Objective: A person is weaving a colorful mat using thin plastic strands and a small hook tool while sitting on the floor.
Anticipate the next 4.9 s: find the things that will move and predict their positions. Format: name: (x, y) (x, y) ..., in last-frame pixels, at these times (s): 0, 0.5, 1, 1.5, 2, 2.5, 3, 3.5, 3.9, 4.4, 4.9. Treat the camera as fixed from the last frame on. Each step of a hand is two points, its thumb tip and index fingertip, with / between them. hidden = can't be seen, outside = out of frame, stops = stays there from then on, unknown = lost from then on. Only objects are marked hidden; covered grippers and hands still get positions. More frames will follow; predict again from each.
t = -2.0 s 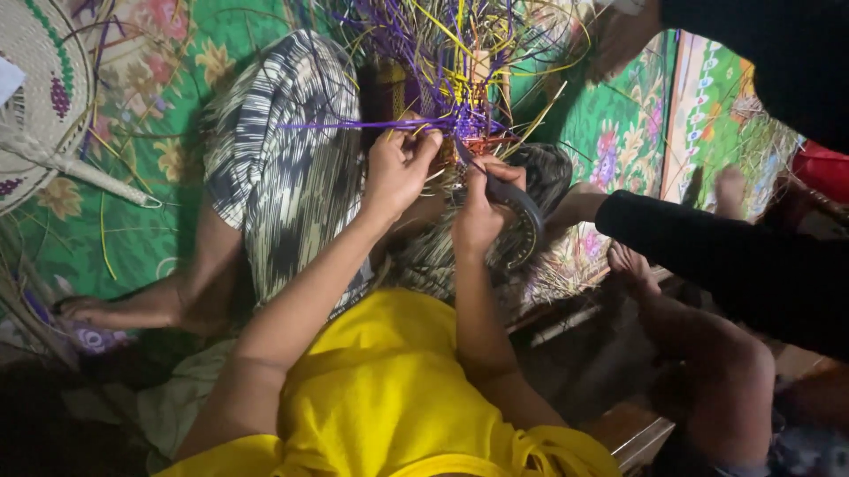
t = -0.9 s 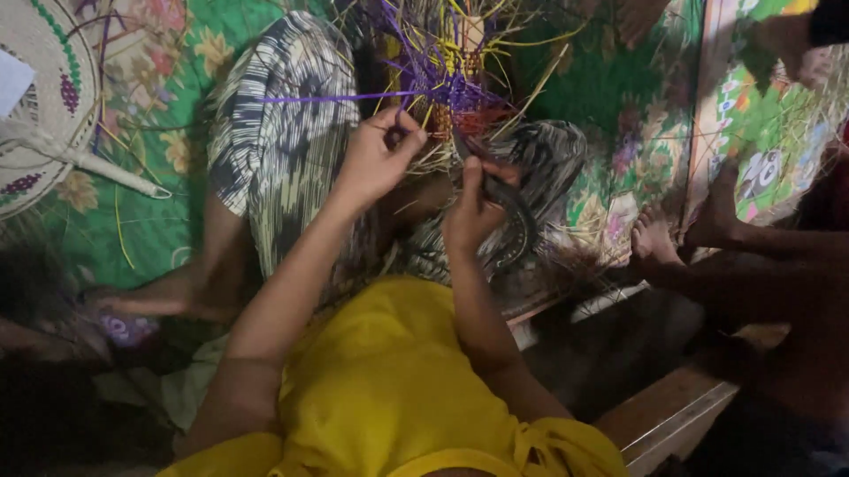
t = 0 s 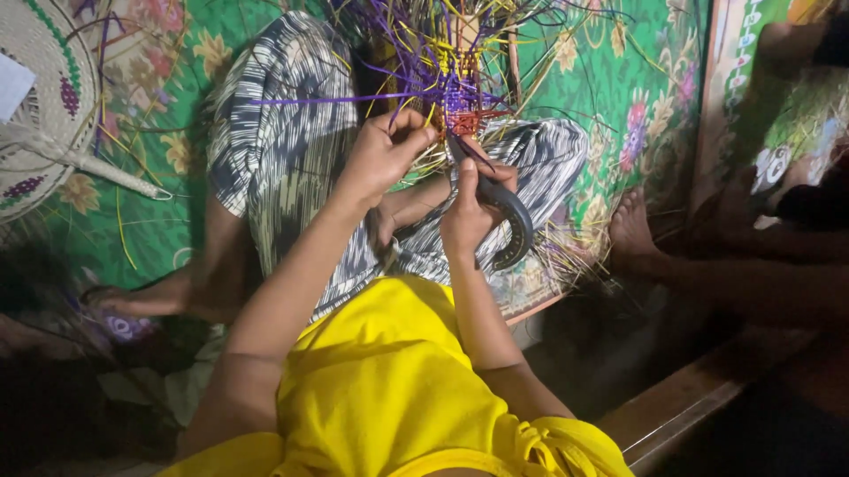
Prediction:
colorful woven piece with loose strands: (451, 90) (455, 94) (448, 92) (452, 91) (439, 89) (443, 90) (454, 89) (453, 89) (438, 81) (434, 91) (440, 86)
knife with black hooked handle: (505, 201) (499, 204) (503, 200) (494, 206) (500, 199) (503, 201) (524, 188) (521, 191) (542, 184) (502, 196) (498, 202)
left hand: (434, 137)/(433, 140) (454, 167)/(450, 157) (424, 146)/(423, 145) (443, 155)/(440, 151) (427, 149)/(413, 148) (413, 144)/(407, 130) (447, 149)/(435, 139) (427, 142)/(422, 125) (436, 124)/(439, 116) (414, 216)/(432, 198) (421, 140)/(417, 133)
right hand: (468, 157)/(477, 175) (462, 155)/(474, 171) (460, 162)/(472, 175) (455, 158)/(467, 168) (456, 161)/(467, 175) (458, 163)/(470, 176) (485, 151)/(495, 160) (487, 150)/(496, 161) (527, 147)/(534, 153) (465, 165)/(479, 168) (459, 163)/(466, 168)

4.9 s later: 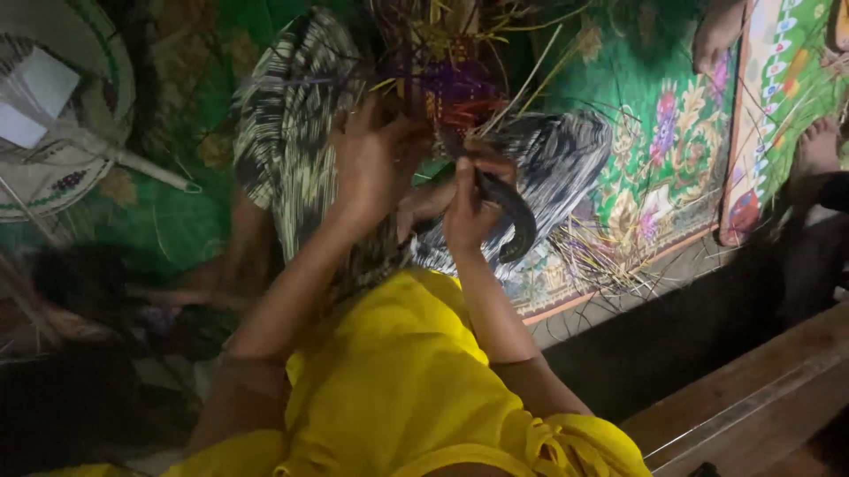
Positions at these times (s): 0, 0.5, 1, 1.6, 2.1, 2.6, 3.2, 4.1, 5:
colorful woven piece with loose strands: (444, 80) (455, 81) (447, 77) (455, 78) (457, 78) (460, 83) (473, 80) (469, 80) (466, 77)
left hand: (427, 136)/(423, 128) (436, 141)/(426, 134) (421, 149)/(418, 143) (424, 132)/(429, 128) (429, 143)/(425, 143) (434, 146)/(429, 148) (419, 139)/(406, 149) (445, 147)/(438, 157) (434, 135)/(432, 137)

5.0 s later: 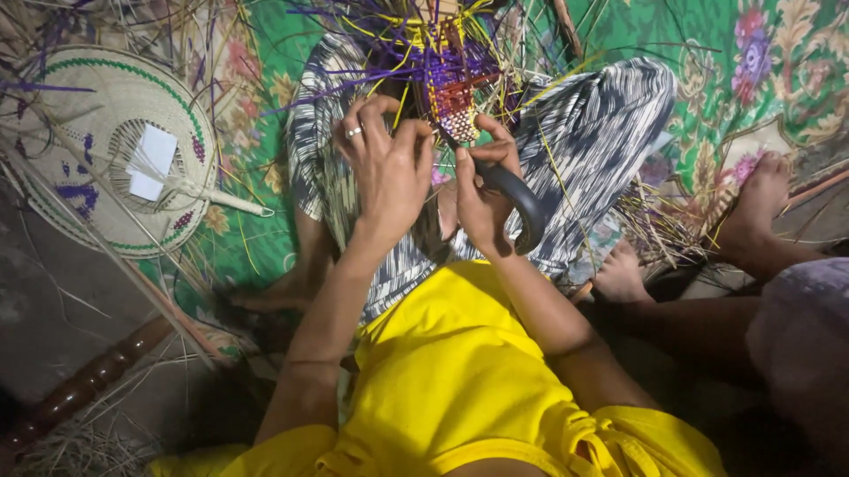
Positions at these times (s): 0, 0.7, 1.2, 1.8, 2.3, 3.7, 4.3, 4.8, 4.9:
colorful woven piece with loose strands: (443, 72) (431, 69) (441, 75) (447, 73) (438, 75) (397, 47) (385, 53) (369, 61) (379, 62)
knife with black hooked handle: (515, 189) (526, 184) (516, 190) (512, 195) (525, 184) (505, 183) (599, 5) outside outside
left hand: (429, 137)/(426, 141) (425, 153)/(423, 155) (436, 145)/(429, 141) (447, 173)/(440, 173) (435, 149)/(424, 151) (396, 40)/outside (414, 87)/(341, 9) (418, 106)/(363, 91) (366, 49)/(348, 62)
right hand: (462, 151)/(471, 157) (468, 146)/(478, 153) (464, 148)/(471, 158) (460, 148)/(470, 160) (469, 148)/(475, 162) (460, 162)/(471, 160) (526, 13)/outside outside outside

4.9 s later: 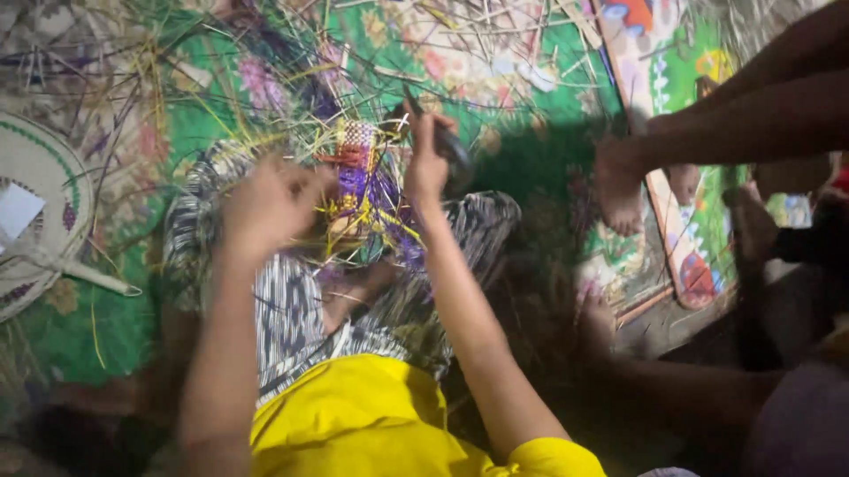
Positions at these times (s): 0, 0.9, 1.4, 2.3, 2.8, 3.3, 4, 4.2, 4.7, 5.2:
colorful woven piece with loose strands: (350, 179) (340, 207) (378, 206) (373, 220) (376, 221) (378, 225) stops
knife with black hooked handle: (448, 146) (406, 179) (537, 204) (440, 246) (442, 244) (435, 249) (435, 254) stops
left hand: (333, 173)/(310, 181) (315, 225)/(327, 226) (210, 207)/(202, 169) (379, 203)/(366, 188) (372, 200)/(367, 199) (372, 206)/(373, 206) (386, 218)/(384, 215) (389, 222)/(388, 220) (379, 213)/(369, 207) (374, 216)/(370, 217)
right hand: (423, 112)/(430, 114) (386, 149)/(387, 147) (525, 188)/(532, 181) (412, 218)/(415, 219) (410, 222)/(410, 219) (408, 225)/(411, 226) stops

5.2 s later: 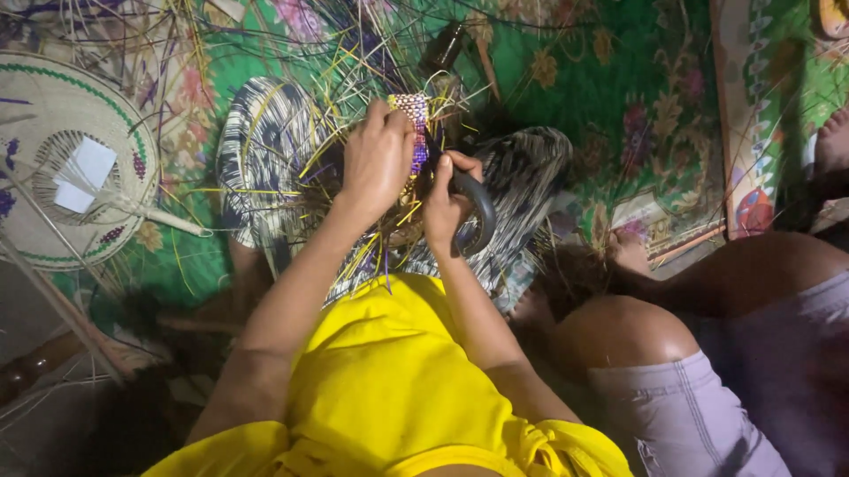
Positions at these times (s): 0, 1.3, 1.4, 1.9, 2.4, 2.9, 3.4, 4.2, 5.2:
left hand: (408, 135)/(403, 138) (406, 120)/(407, 127) (387, 109)/(392, 126) (409, 137)/(400, 139) (404, 139)/(401, 139) (423, 169)/(423, 169) (399, 148)/(388, 144) (411, 143)/(405, 143) (386, 126)/(401, 101)

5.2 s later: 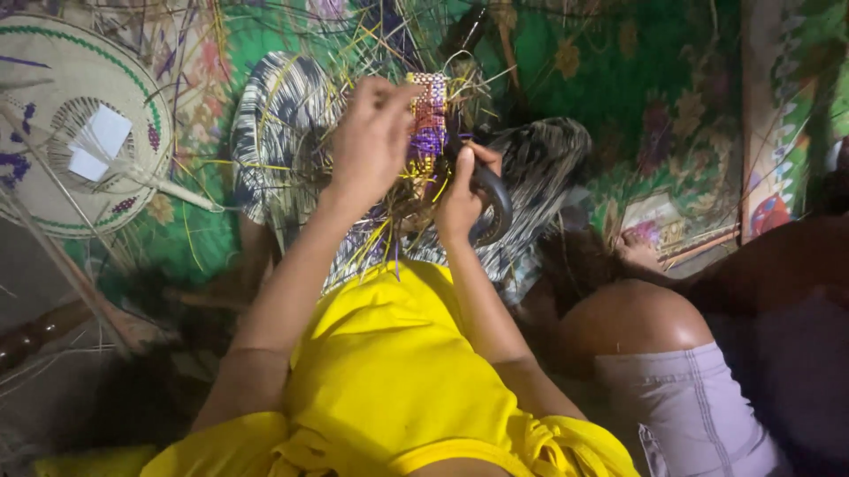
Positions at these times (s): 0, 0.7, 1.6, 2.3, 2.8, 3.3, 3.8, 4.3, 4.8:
colorful woven piece with loose strands: (426, 138) (427, 137) (429, 143) (431, 139) (435, 137) (430, 138) (433, 139) (433, 127) (441, 118)
knife with black hooked handle: (491, 184) (491, 184) (487, 189) (509, 171) (514, 164) (514, 160) (508, 172) stops
left hand: (405, 112)/(422, 86) (408, 146)/(420, 128) (414, 146)/(431, 127) (417, 142)/(418, 141) (423, 143)/(422, 148) (415, 138)/(435, 121) (413, 137)/(439, 119) (435, 133)/(437, 103) (436, 120)/(443, 107)
right hand: (467, 155)/(466, 148) (463, 146)/(464, 144) (462, 153)/(463, 151) (478, 144)/(475, 142) (478, 140)/(479, 139) (467, 140)/(470, 137) (482, 148)/(485, 146) (486, 137)/(486, 134) (479, 129)/(478, 128)

